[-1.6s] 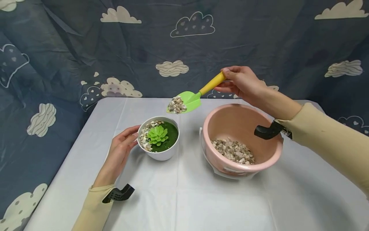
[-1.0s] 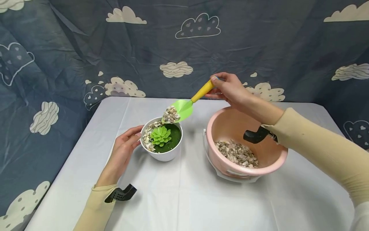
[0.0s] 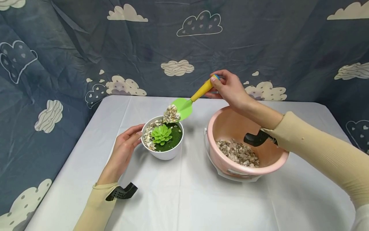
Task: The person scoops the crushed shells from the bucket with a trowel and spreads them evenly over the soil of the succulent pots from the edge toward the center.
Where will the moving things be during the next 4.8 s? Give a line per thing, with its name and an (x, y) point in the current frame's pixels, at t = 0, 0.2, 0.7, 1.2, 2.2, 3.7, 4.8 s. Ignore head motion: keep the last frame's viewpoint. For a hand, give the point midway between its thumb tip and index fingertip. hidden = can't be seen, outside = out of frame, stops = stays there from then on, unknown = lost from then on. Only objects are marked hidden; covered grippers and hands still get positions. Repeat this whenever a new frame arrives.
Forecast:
green trowel with yellow handle: (190, 101) (190, 101) (191, 101) (191, 100) (190, 102) (189, 100) (195, 91)
right hand: (215, 78) (216, 78) (217, 77) (215, 77) (216, 79) (214, 78) (225, 65)

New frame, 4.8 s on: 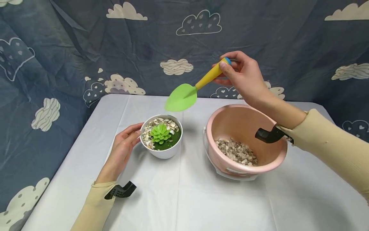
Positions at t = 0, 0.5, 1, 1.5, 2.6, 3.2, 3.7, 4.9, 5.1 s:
green trowel with yellow handle: (194, 89) (216, 83) (252, 86) (261, 108) (239, 124) (239, 134) (239, 137) (246, 134) (248, 131)
right hand: (224, 64) (252, 54) (295, 57) (297, 80) (259, 105) (254, 114) (252, 114) (268, 104) (273, 101)

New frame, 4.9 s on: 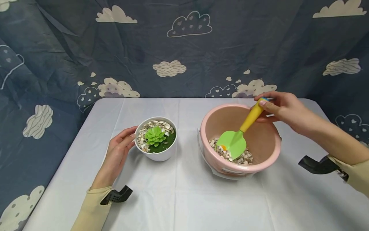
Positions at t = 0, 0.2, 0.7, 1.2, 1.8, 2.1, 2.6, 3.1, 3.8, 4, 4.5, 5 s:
green trowel with yellow handle: (240, 133) (241, 130) (251, 121) (247, 122) (231, 122) (221, 126) (198, 131) (195, 130) (184, 128) (182, 126) (181, 123) (179, 123)
right hand: (260, 103) (264, 100) (283, 99) (287, 106) (273, 108) (264, 112) (243, 117) (237, 116) (219, 110) (218, 109) (215, 106) (212, 106)

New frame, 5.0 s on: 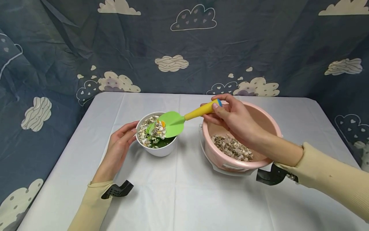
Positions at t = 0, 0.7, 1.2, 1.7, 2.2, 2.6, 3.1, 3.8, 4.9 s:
green trowel with yellow handle: (182, 119) (183, 119) (183, 121) (183, 120) (183, 120) (186, 120) (193, 113) (183, 107) (184, 106)
right hand: (216, 102) (218, 102) (216, 103) (217, 105) (217, 104) (220, 103) (229, 93) (211, 82) (215, 79)

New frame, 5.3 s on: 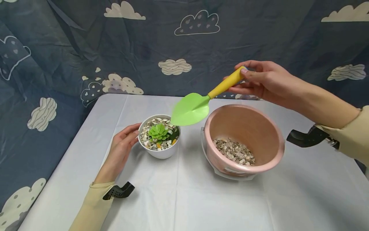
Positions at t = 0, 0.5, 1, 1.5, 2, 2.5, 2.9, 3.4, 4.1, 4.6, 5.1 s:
green trowel with yellow handle: (206, 99) (246, 99) (249, 120) (243, 124) (236, 130) (236, 139) (235, 139) (235, 141) (243, 136) (250, 128) (254, 119)
right hand: (242, 72) (290, 73) (279, 96) (267, 105) (260, 114) (254, 120) (252, 118) (250, 116) (268, 109) (281, 104) (289, 98)

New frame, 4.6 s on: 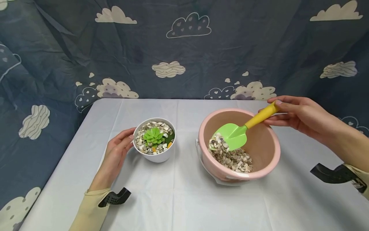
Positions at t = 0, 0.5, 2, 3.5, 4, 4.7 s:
green trowel with yellow handle: (244, 128) (247, 119) (204, 103) (180, 109) stops
right hand: (274, 104) (281, 97) (238, 80) (203, 84) (201, 86) (200, 88)

